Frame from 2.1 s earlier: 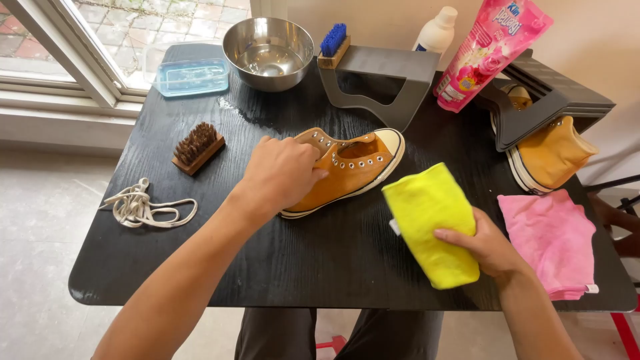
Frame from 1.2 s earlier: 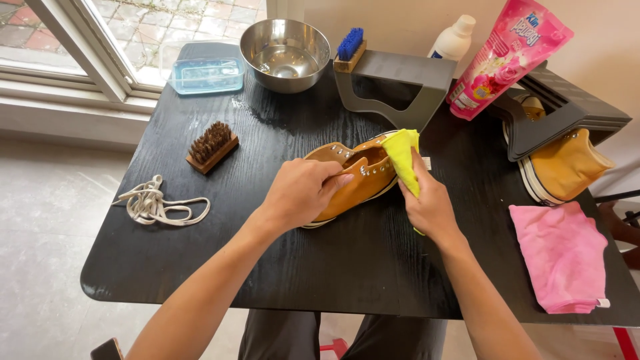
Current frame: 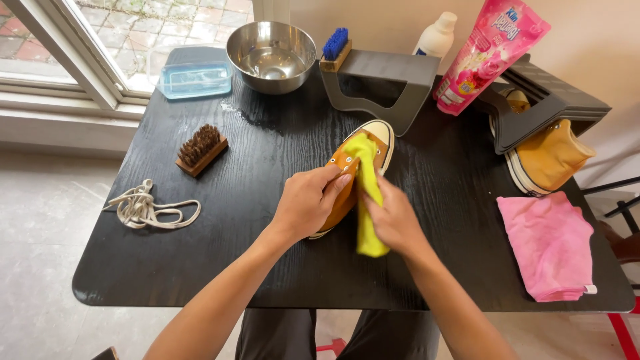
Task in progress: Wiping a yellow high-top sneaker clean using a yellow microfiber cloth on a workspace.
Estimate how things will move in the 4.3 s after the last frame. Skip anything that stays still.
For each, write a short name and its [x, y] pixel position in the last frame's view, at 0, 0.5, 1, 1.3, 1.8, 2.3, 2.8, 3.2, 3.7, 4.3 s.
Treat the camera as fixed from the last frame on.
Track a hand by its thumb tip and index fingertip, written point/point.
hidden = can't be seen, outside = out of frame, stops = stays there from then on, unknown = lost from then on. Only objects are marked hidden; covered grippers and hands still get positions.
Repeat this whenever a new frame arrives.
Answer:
yellow high-top sneaker: [349, 180] [342, 181] [346, 183] [348, 191] [354, 183] [342, 176] [343, 172] [342, 172] [335, 171] [330, 178]
yellow microfiber cloth: [368, 195] [391, 188] [334, 237] [430, 220] [354, 236] [441, 196] [397, 175] [411, 180] [372, 216] [331, 152]
left hand: [344, 176]/[339, 189] [316, 202]/[334, 195] [315, 193]/[341, 187] [325, 198]/[351, 189] [329, 194]/[342, 190] [305, 164]/[309, 166] [316, 164]/[310, 176] [315, 164]/[310, 175] [314, 167]/[310, 176] [321, 180]/[306, 169]
right hand: [361, 191]/[356, 176] [395, 186]/[397, 172] [369, 264]/[330, 233] [442, 220]/[446, 199] [373, 251]/[331, 241] [452, 196]/[462, 170] [395, 200]/[383, 162] [428, 183]/[430, 149] [382, 215]/[368, 184] [362, 158]/[323, 139]

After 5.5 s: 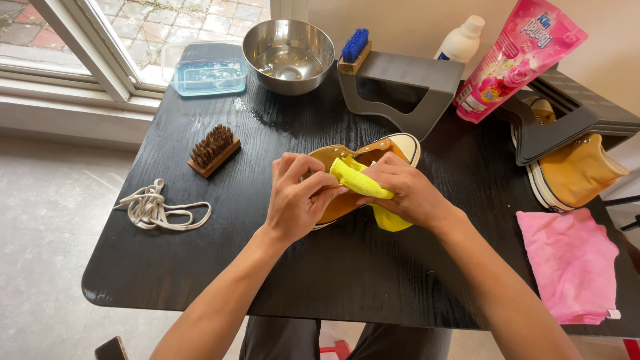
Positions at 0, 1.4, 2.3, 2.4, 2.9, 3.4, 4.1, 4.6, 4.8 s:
yellow high-top sneaker: [355, 182] [356, 189] [356, 194] [354, 196] stops
yellow microfiber cloth: [370, 187] [385, 184] [404, 200] [413, 205] [399, 200] [410, 193] [420, 193] [388, 193] [406, 202]
left hand: [342, 185]/[338, 187] [356, 181]/[348, 183] [345, 176]/[337, 181] [343, 175]/[338, 181] [350, 185]/[340, 188] stops
right hand: [358, 201]/[353, 180] [374, 178]/[358, 165] [394, 186]/[374, 188] [406, 195]/[389, 196] [390, 178]/[365, 183] [411, 176]/[385, 176] [425, 184]/[406, 187] [388, 169]/[354, 167] [399, 175]/[369, 178]

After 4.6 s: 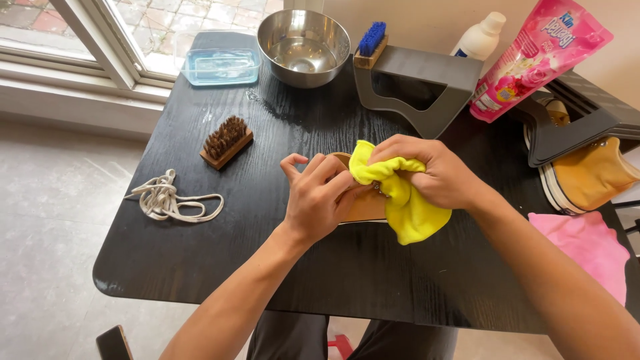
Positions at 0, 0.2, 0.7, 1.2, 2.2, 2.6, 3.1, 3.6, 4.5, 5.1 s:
yellow high-top sneaker: [367, 197] [371, 197] [377, 200] [383, 203] [385, 198] [382, 198] [403, 210] [394, 205] [385, 203] [381, 199]
yellow microfiber cloth: [402, 192] [419, 201] [444, 203] [487, 175] [477, 201] [477, 206] [474, 208] [473, 201] [496, 144] [434, 183]
left hand: [365, 180]/[352, 186] [365, 179]/[354, 188] [368, 192]/[350, 196] [359, 176]/[356, 186] [347, 221]/[347, 209] [342, 210]/[340, 202] [412, 187]/[415, 197] [387, 189]/[408, 167] [403, 146]/[402, 168] [387, 142]/[394, 147]
right hand: [402, 168]/[369, 165] [412, 174]/[382, 176] [451, 190]/[422, 187] [501, 158]/[498, 146] [490, 186]/[486, 175] [492, 187]/[486, 180] [489, 188]/[482, 181] [490, 182]/[485, 174] [517, 151]/[540, 114] [445, 199]/[419, 190]

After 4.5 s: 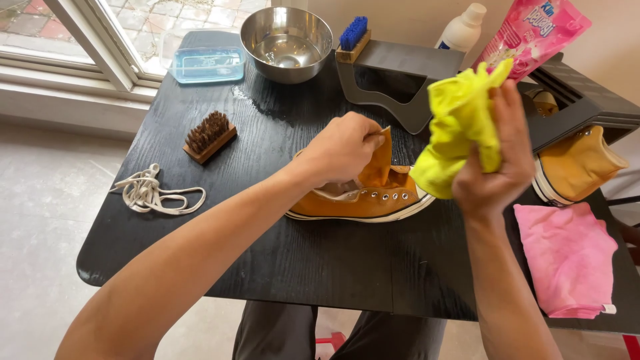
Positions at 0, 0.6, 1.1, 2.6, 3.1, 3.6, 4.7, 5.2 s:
yellow microfiber cloth: [460, 128] [414, 173] [425, 153] [402, 195] [379, 167] [430, 199] [419, 175] [402, 199]
left hand: [376, 135]/[377, 157] [360, 131]/[369, 137] [352, 141]/[356, 145] [366, 144]/[367, 163] [363, 152]/[366, 157] [347, 146]/[352, 158] [337, 174]/[345, 172] [334, 168]/[343, 171]
right hand: [481, 135]/[499, 96] [425, 189]/[399, 181] [441, 154]/[440, 120] [422, 199]/[393, 171] [388, 175]/[379, 141] [448, 209]/[415, 194] [442, 170]/[439, 118] [407, 211]/[387, 201]

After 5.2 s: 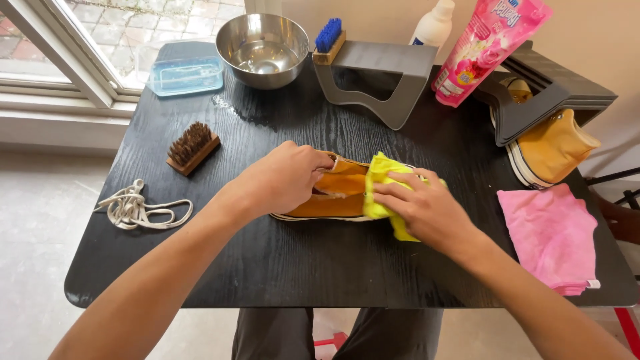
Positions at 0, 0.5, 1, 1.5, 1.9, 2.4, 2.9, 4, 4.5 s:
yellow high-top sneaker: [343, 191] [348, 195] [347, 191] [346, 190] [346, 190] [341, 195] [339, 188] [336, 207] [342, 202]
yellow microfiber cloth: [390, 194] [416, 201] [424, 199] [399, 203] [441, 187] [422, 214] [374, 193] [377, 205] [323, 243]
left hand: [320, 169]/[329, 171] [334, 168]/[334, 165] [330, 202]/[342, 177] [321, 216]/[321, 194] [324, 180]/[302, 180] [317, 214]/[315, 180] [327, 209]/[318, 212] [296, 201]/[290, 212] [305, 209]/[290, 214]
right hand: [395, 206]/[375, 197] [439, 202]/[398, 186] [450, 194]/[408, 178] [418, 191]/[378, 183] [460, 178]/[443, 144] [434, 201]/[436, 173] [380, 198]/[362, 162] [384, 235]/[370, 193] [323, 274]/[297, 257]

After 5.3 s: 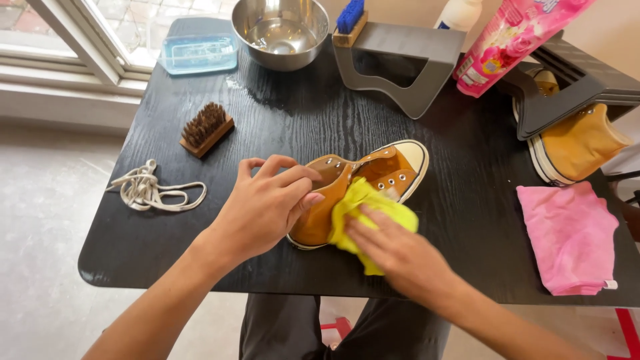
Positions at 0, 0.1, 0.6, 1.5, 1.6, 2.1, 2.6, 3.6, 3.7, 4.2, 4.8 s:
yellow high-top sneaker: [355, 193] [353, 192] [358, 191] [353, 191] [353, 189] [323, 183] [329, 181] [336, 180] [336, 179] [340, 177] [343, 175]
yellow microfiber cloth: [368, 222] [383, 215] [341, 198] [400, 205] [431, 189] [459, 207] [474, 209] [457, 228] [462, 214] [411, 253] [422, 189]
left hand: [319, 196]/[307, 199] [319, 197]/[306, 200] [311, 210]/[298, 210] [308, 213]/[296, 216] [307, 220]/[299, 221] [336, 240]/[331, 243] [347, 233]/[372, 232] [377, 207]/[391, 211] [391, 205]/[392, 210] [401, 194]/[401, 205] [400, 181]/[396, 190]
right hand: [376, 245]/[348, 231] [397, 238]/[363, 217] [348, 220]/[320, 207] [418, 219]/[377, 202] [423, 212]/[410, 183] [488, 213]/[458, 169] [505, 215]/[480, 166] [488, 246]/[495, 183] [478, 226]/[509, 191] [445, 271]/[426, 222] [431, 214]/[434, 178]

